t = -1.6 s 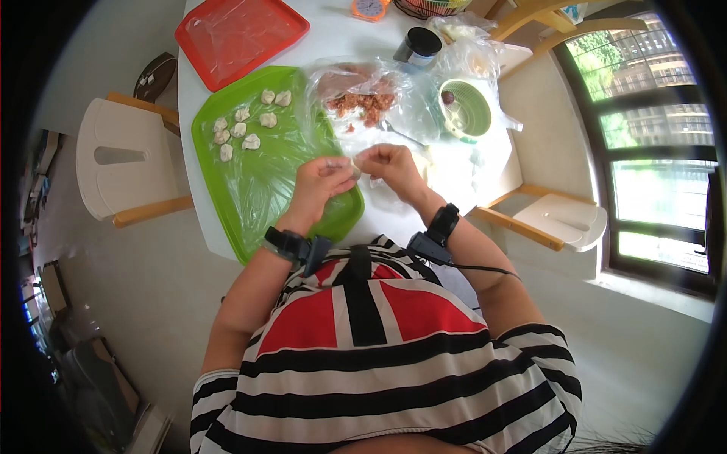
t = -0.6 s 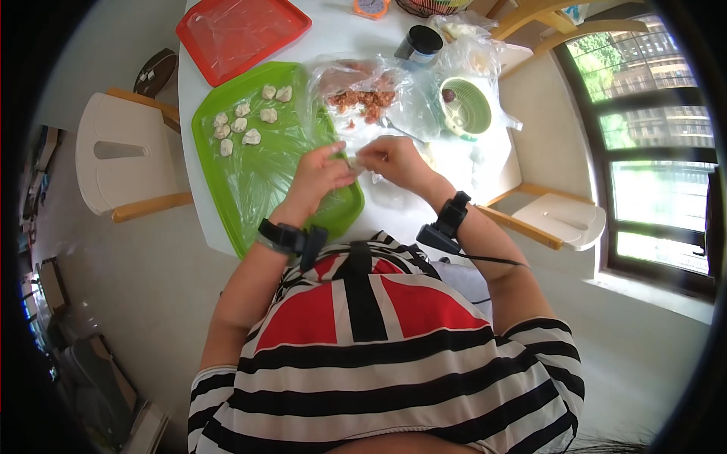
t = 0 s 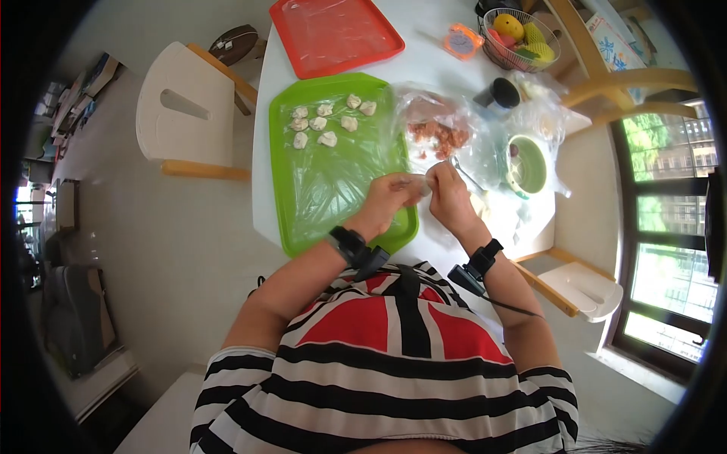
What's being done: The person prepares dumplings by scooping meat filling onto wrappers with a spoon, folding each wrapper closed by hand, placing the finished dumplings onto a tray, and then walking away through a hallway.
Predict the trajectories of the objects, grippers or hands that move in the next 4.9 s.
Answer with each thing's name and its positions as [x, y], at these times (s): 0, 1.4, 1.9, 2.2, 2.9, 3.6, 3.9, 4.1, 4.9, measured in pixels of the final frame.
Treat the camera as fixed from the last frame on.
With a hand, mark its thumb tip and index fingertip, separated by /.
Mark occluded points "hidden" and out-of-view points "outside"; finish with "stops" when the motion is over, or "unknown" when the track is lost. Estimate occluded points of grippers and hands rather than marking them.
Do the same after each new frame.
small white dumpling: [424, 185] [349, 149] [338, 105] stops
left hand: [416, 179]/[422, 179] [353, 145]/[357, 141] [325, 130]/[315, 133] [330, 136]/[323, 130] [331, 133]/[331, 133] [346, 143]/[344, 134] [335, 131]/[338, 120] [343, 138]/[342, 121] [451, 208]/[455, 201]
right hand: [433, 179]/[434, 174] [392, 170]/[387, 153] [482, 193]/[481, 184] [489, 195]/[486, 186] [504, 202]/[503, 196] [497, 217]/[498, 211] [490, 218]/[493, 209] [468, 218]/[477, 203] [476, 218]/[478, 214]

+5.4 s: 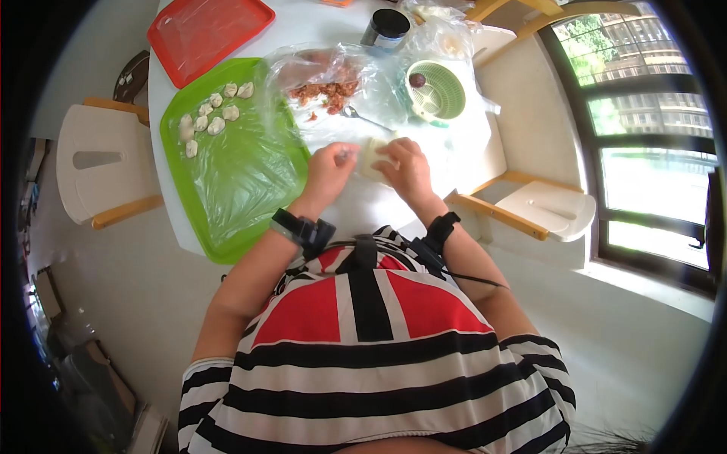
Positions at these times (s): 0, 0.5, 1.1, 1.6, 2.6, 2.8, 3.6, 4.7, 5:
white dumpling wrapper: hidden [381, 157] [423, 153] [354, 144] [289, 117] [275, 118] [270, 130] [295, 134] [279, 130]
metal spoon: [365, 118] [365, 118] [365, 118] [362, 118] [351, 106] [345, 113] [330, 116] [348, 114] [346, 114]
left hand: [354, 153]/[357, 148] [357, 141]/[358, 143] [410, 187]/[407, 161] [344, 138]/[349, 129] [280, 104]/[286, 100] [257, 108]/[262, 99] [263, 121]/[268, 110] [299, 131]/[290, 113] [287, 134]/[279, 124]
right hand: [380, 160]/[384, 154] [394, 158]/[398, 152] [434, 140]/[434, 140] [386, 119]/[388, 116] [363, 107]/[370, 108] [360, 113]/[367, 112] [354, 117]/[359, 125] [364, 115]/[368, 120] [364, 114]/[369, 121]

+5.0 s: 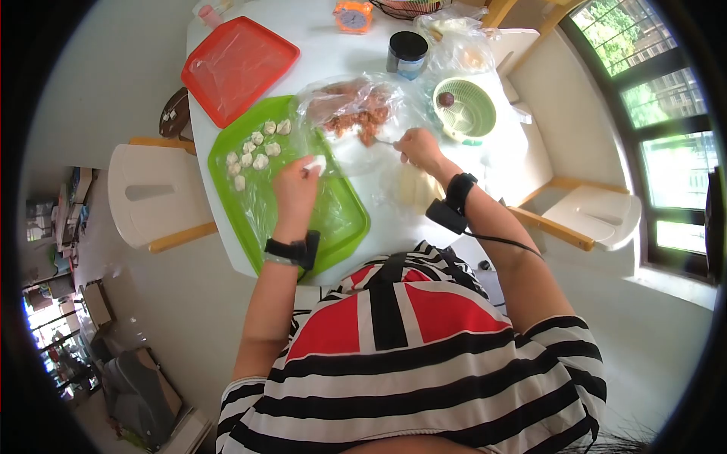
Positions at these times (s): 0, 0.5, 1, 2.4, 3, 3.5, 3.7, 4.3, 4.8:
white dumpling wrapper: [316, 166] [323, 168] [343, 169] [328, 172] [324, 172] [329, 172] [331, 173] [327, 171] [337, 168]
metal spoon: [381, 142] [376, 136] [361, 153] [349, 127] [359, 127] [374, 131] [370, 134] [362, 135] [351, 160]
left hand: [322, 169]/[315, 160] [307, 154]/[305, 166] [333, 160]/[341, 151] [315, 160]/[325, 158] [315, 160]/[321, 158] [313, 160]/[323, 156] [314, 161]/[324, 157] [307, 158]/[321, 154] [319, 155]/[333, 153]
right hand: [396, 141]/[402, 147] [398, 137]/[403, 146] [386, 155]/[393, 163] [364, 137]/[357, 130] [370, 138]/[368, 131] [383, 133]/[388, 139] [377, 132]/[382, 134] [373, 133]/[382, 137] [378, 165]/[379, 166]

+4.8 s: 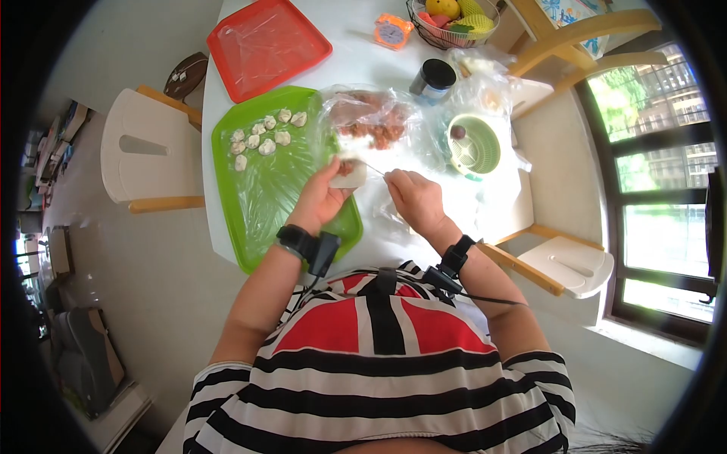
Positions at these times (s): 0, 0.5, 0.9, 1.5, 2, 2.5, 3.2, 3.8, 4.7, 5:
white dumpling wrapper: [349, 173] [355, 174] [372, 181] [369, 192] [376, 195] [386, 190] [392, 180] [393, 188] [375, 202] [344, 201]
metal spoon: [370, 168] [405, 160] stops
left hand: [334, 155]/[348, 157] [343, 158]/[355, 157] [361, 165]/[373, 168] [370, 180]/[375, 178] [375, 190]/[382, 185] [378, 180]/[377, 175] [379, 176]/[382, 170] [384, 192]/[386, 181] [370, 194]/[376, 191] [345, 190]/[350, 186]
right hand: [394, 179]/[394, 180] [423, 166]/[426, 169] [391, 170]/[388, 175] [383, 201]/[379, 194] [387, 199]/[385, 193] [394, 185]/[395, 181] [398, 178]/[397, 180] [395, 186]/[393, 182] [392, 202]/[382, 195] [356, 197]/[359, 194]

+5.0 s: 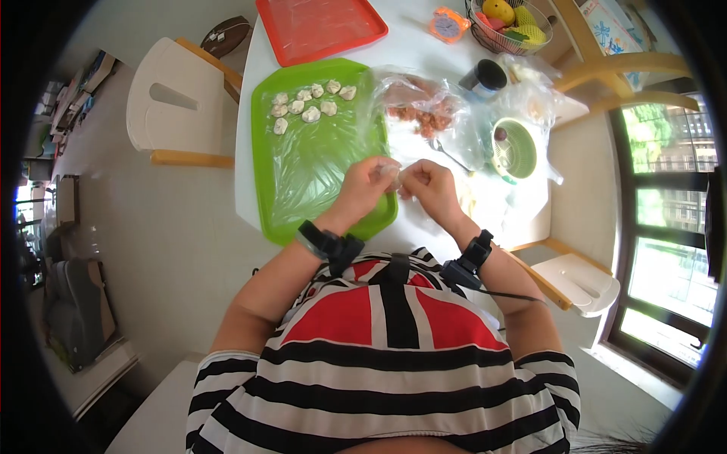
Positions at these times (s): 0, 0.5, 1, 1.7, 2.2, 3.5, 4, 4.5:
white dumpling wrapper: [396, 178] [351, 165] [335, 152] [317, 147] [292, 122] [300, 123] stops
stack of square dumpling wrappers: [469, 202] [469, 202] [469, 202] [469, 202] [469, 202] [416, 177] [443, 189] [465, 195]
left hand: [395, 168]/[399, 166] [348, 156]/[353, 151] [326, 146]/[333, 143] [313, 146]/[322, 137] [293, 118]/[296, 112] [403, 158]/[424, 168] [429, 168]/[447, 180] [451, 162]/[477, 192]
right hand: [405, 178]/[407, 175] [364, 165]/[359, 158] [335, 150]/[335, 141] [320, 145]/[330, 141] [467, 172]/[470, 167] [434, 170]/[437, 164] [464, 192]/[469, 186] [465, 204]/[466, 201]

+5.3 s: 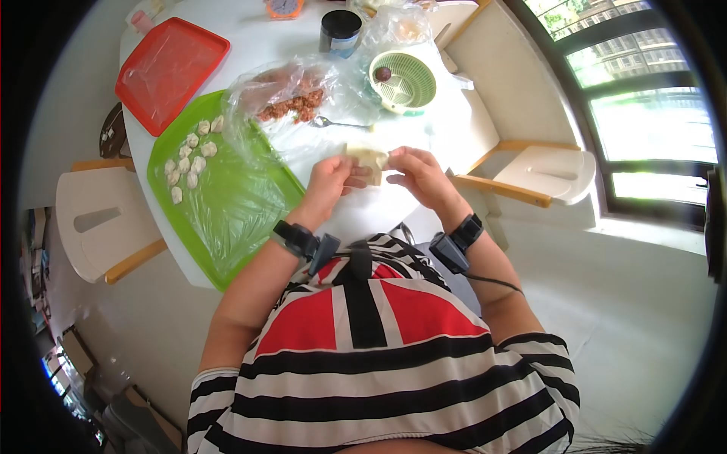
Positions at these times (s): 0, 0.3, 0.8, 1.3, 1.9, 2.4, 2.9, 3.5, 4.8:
white dumpling wrapper: [370, 162] [384, 168] [360, 165] [308, 167] [278, 162] [277, 155] [277, 160] [278, 149] [298, 158]
metal spoon: [338, 124] [338, 124] [338, 124] [333, 123] [355, 112] [325, 112] [295, 123] [295, 137] [322, 123]
left hand: [355, 156]/[363, 161] [370, 152]/[371, 156] [337, 137]/[369, 150] [292, 149]/[307, 141] [266, 146]/[275, 141] [265, 143]/[272, 136] [265, 148]/[272, 141] [255, 142]/[270, 132] [298, 149]/[303, 139]
right hand: [396, 154]/[390, 155] [411, 157]/[402, 159] [387, 151]/[377, 149] [348, 119]/[353, 116] [365, 120]/[367, 115] [343, 118]/[340, 116] [309, 120]/[310, 122] [323, 134]/[319, 127] [317, 164]/[307, 148]

